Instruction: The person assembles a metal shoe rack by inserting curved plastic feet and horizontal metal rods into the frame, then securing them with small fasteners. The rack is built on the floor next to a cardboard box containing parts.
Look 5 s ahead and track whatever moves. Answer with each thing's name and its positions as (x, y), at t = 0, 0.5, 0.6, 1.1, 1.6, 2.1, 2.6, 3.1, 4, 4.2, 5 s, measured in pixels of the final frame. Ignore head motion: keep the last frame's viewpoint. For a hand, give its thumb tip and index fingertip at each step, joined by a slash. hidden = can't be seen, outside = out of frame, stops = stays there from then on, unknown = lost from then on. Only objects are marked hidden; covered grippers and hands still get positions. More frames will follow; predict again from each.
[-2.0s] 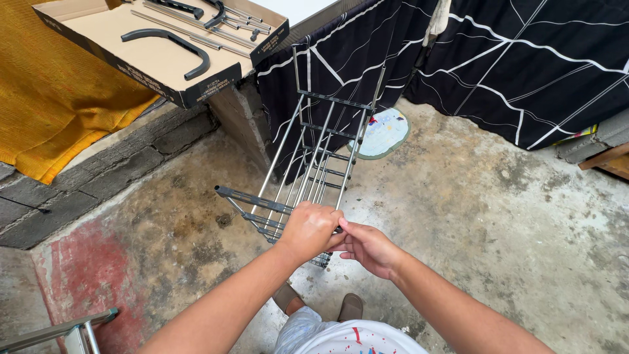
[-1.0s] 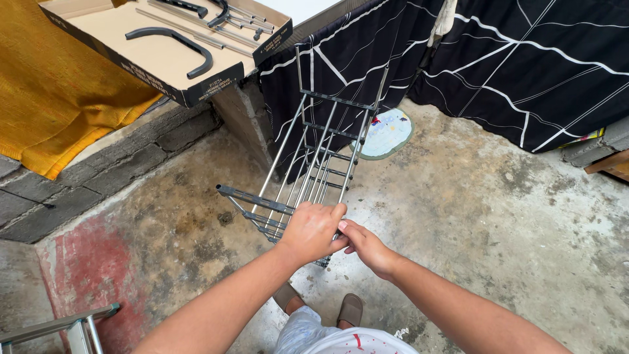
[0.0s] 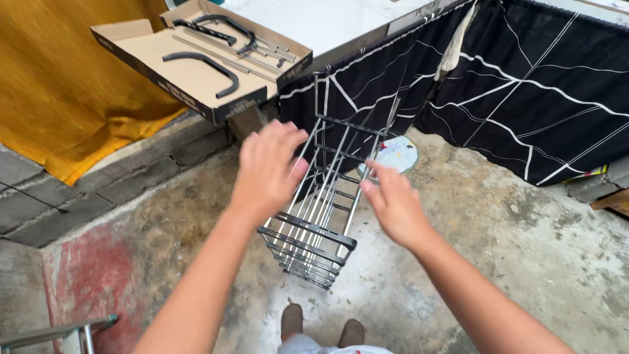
metal shoe rack frame: (322, 202) (318, 202) (317, 198) (320, 198) (320, 199) (307, 218) (288, 224) (285, 235) (315, 256) (322, 261) (323, 201)
straight black plastic side bar: (204, 31) (204, 31) (204, 31) (204, 31) (204, 31) (204, 31) (204, 31) (204, 31) (214, 25) (208, 22) outside
left hand: (302, 168)/(299, 141) (293, 197)/(291, 185) (293, 197)/(290, 185) (276, 183)/(271, 183) (245, 187)/(210, 177) (206, 234)/(170, 234) (190, 318)/(156, 333) (222, 343)/outside outside outside (287, 232)/(267, 241)
right hand: (366, 188)/(371, 165) (334, 193)/(350, 164) (320, 208)/(337, 186) (321, 244)/(329, 250) (390, 159)/(387, 148) (381, 140)/(376, 139) (337, 139)/(333, 142) (262, 50)/(261, 52) (230, 45)/(226, 36) (226, 31)/(225, 20) (229, 1)/(233, 6)

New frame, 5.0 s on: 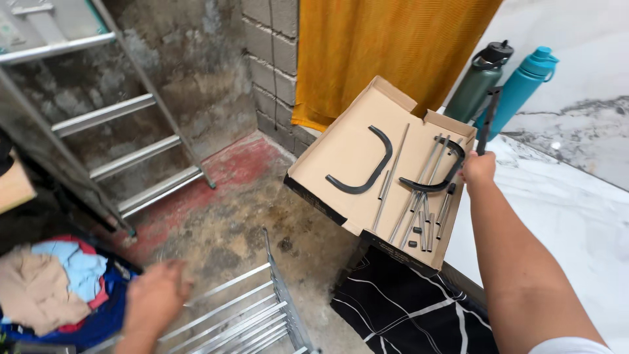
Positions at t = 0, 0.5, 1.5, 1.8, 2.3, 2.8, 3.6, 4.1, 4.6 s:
metal shoe rack frame: (236, 320) (236, 320) (223, 327) (216, 331) outside (178, 351) (219, 334) (229, 334) (225, 331)
straight black plastic side bar: (486, 128) (338, 202) (297, 265) (295, 265) (294, 271) (292, 270) (291, 284) (300, 284) (296, 287)
left hand: (190, 280)/(183, 261) (264, 214)/(268, 203) (275, 219)/(287, 219) (276, 218)/(286, 221) (281, 215)/(288, 230) (278, 218)/(282, 237) (275, 222)/(285, 230) (277, 218)/(287, 225) (277, 224)/(283, 219)
right hand: (471, 148)/(471, 155) (366, 247)/(366, 229) (295, 318)/(303, 290) (298, 319)/(303, 290) (302, 321)/(309, 292) (303, 322)/(308, 290) (311, 326)/(314, 313) (332, 333)/(326, 343) (326, 335)/(316, 345)

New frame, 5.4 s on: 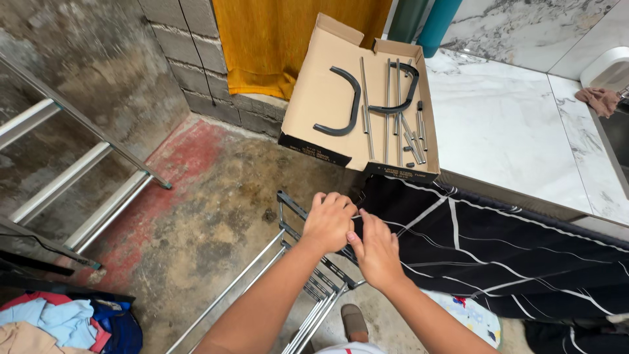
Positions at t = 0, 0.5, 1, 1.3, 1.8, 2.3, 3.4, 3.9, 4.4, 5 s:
metal shoe rack frame: (290, 295) (286, 290) (286, 287) (279, 286) (276, 305) (282, 304) (267, 301) (269, 301) (284, 286) (264, 301)
straight black plastic side bar: (314, 222) (323, 229) (322, 232) (314, 228) (325, 238) (347, 263) (329, 248) (329, 250) (331, 241) (320, 233)
left hand: (351, 223)/(353, 215) (323, 169)/(322, 172) (299, 173)/(296, 177) (277, 183)/(287, 191) (298, 194)/(305, 205) (303, 202)/(311, 211) (270, 213)/(289, 206) (252, 221)/(270, 213) (308, 199)/(299, 185) (293, 199)/(295, 179)
right hand: (350, 232)/(364, 208) (337, 254)/(355, 218) (337, 254)/(352, 220) (337, 256)/(348, 247) (344, 269)/(358, 274) (306, 188)/(307, 185) (270, 172)/(279, 176) (266, 195)/(279, 193) (369, 130)/(369, 126) (374, 145)/(380, 131)

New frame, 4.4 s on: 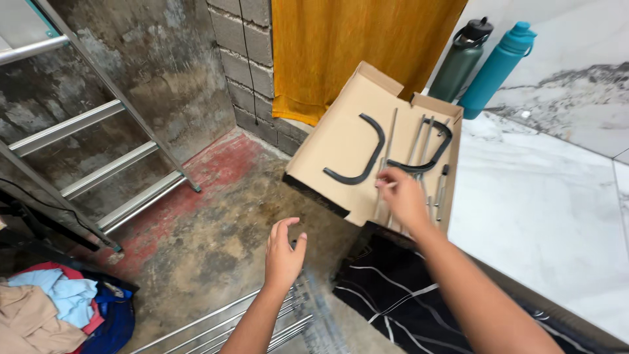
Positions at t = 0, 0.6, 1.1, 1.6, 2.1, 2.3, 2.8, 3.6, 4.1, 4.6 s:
metal shoe rack frame: (251, 325) (230, 333) outside outside outside outside outside (232, 353) (234, 351) (245, 338)
straight black plastic side bar: (310, 290) (305, 277) (313, 280) (358, 301) (358, 282) stops
long metal rod: (407, 165) (407, 165) (405, 165) (399, 128) (280, 295) outside outside outside outside outside
left hand: (300, 239)/(295, 223) (290, 233)/(297, 214) (311, 250)/(279, 221) (350, 259)/(325, 230) (128, 343)/(135, 320) outside outside outside outside outside
right hand: (376, 184)/(378, 180) (385, 197)/(396, 184) (401, 172)/(405, 159) (408, 194)/(396, 184) (336, 310)/(325, 295) outside/(304, 346) outside outside outside (373, 346)/(364, 320)

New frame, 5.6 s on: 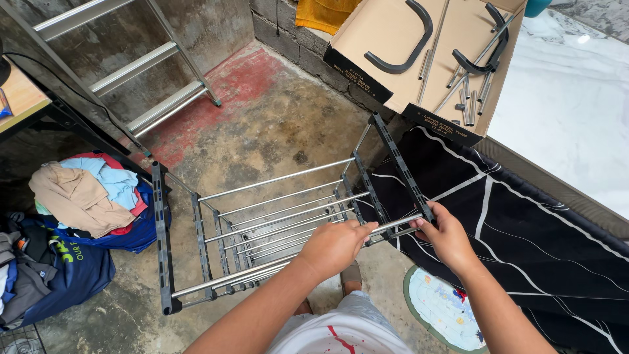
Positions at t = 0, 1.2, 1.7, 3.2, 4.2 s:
metal shoe rack frame: (285, 226) (286, 225) (282, 225) (289, 218) (291, 213)
long metal rod: (300, 258) (298, 256) (293, 255) (302, 245) (302, 245)
long metal rod: (474, 64) (474, 64) (474, 64) (474, 64) (474, 17)
left hand: (366, 238)/(374, 227) (365, 241)/(373, 231) (365, 239)/(374, 225) (173, 208)/(146, 193) (163, 194)/(164, 180)
right hand: (417, 219)/(415, 208) (413, 221)/(414, 219) (408, 219)/(408, 218) (436, 133)/(431, 133) (456, 75)/(457, 55)

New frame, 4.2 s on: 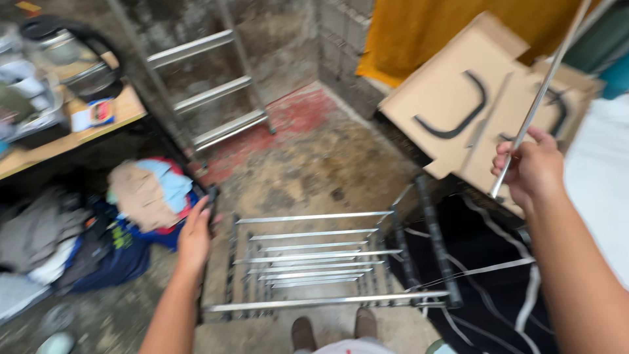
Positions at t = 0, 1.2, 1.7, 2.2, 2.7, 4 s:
long metal rod: (541, 98) (341, 268) (341, 239) (326, 236) (333, 241) (338, 241)
left hand: (203, 213)/(206, 199) (206, 215)/(225, 207) (198, 209)/(226, 205) (204, 210)/(220, 207) (245, 246)/(247, 234) (249, 253)/(258, 242)
right hand: (513, 151)/(517, 130) (391, 282)/(382, 267) (380, 243)/(377, 231) (370, 237)/(368, 238) (428, 245)/(440, 213) (449, 228)/(446, 239)

